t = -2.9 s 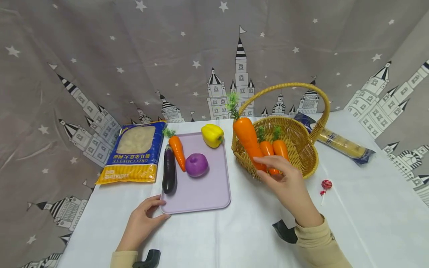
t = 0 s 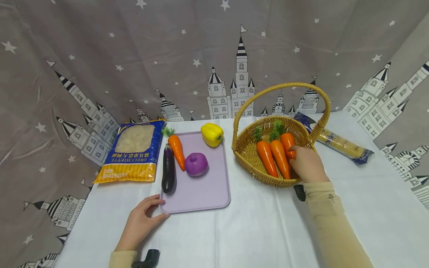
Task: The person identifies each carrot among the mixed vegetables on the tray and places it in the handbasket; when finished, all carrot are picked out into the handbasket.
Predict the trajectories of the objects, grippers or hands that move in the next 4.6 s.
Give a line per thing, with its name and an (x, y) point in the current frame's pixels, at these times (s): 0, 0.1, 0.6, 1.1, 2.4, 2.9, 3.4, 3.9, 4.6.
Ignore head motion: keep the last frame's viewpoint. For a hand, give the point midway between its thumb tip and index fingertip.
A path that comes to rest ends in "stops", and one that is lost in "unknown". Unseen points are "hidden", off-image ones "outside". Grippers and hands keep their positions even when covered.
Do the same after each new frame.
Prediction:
right hand: (282, 154) (283, 152) (285, 142) (273, 136) (187, 142) (178, 142) (172, 146) (167, 152) (166, 154)

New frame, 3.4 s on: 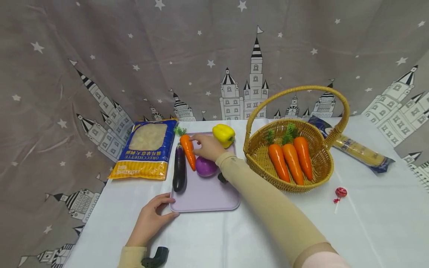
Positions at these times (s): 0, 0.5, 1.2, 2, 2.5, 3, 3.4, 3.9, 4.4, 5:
orange carrot with green top: (188, 150) (188, 150) (189, 148) (190, 145) (187, 135) (187, 129) (185, 124) (210, 127) (260, 131) (291, 143)
right hand: (184, 145) (179, 152) (178, 153) (179, 148) (176, 140) (176, 135) (175, 135) (200, 142) (248, 147) (278, 157)

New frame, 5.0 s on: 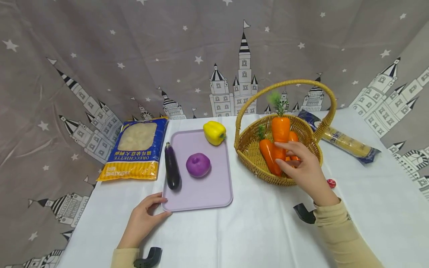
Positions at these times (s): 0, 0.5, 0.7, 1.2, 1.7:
orange carrot with green top: (280, 138) (282, 147) (279, 150) stops
right hand: (268, 153) (271, 157) (269, 160) stops

